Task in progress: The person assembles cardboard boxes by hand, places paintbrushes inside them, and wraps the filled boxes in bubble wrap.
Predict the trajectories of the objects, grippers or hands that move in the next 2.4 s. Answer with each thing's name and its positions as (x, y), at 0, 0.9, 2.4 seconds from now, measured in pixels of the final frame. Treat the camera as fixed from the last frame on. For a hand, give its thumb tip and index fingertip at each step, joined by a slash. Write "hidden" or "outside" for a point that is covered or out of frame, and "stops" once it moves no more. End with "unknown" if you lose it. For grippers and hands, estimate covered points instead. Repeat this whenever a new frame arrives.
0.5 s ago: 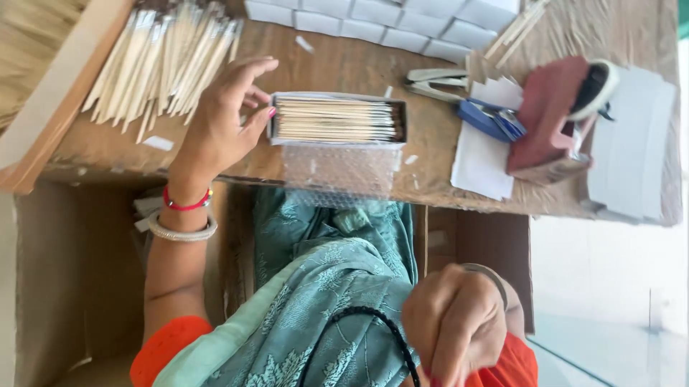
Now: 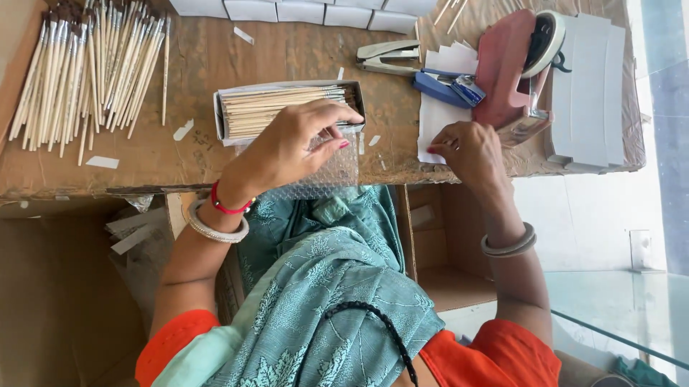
white paper sheet: (441, 120) (448, 119) (280, 77)
left hand: (346, 141)/(358, 119) (455, 140)/(451, 99) (339, 110)/(307, 67)
right hand: (432, 143)/(437, 139) (475, 114)/(477, 118) (306, 113)/(304, 63)

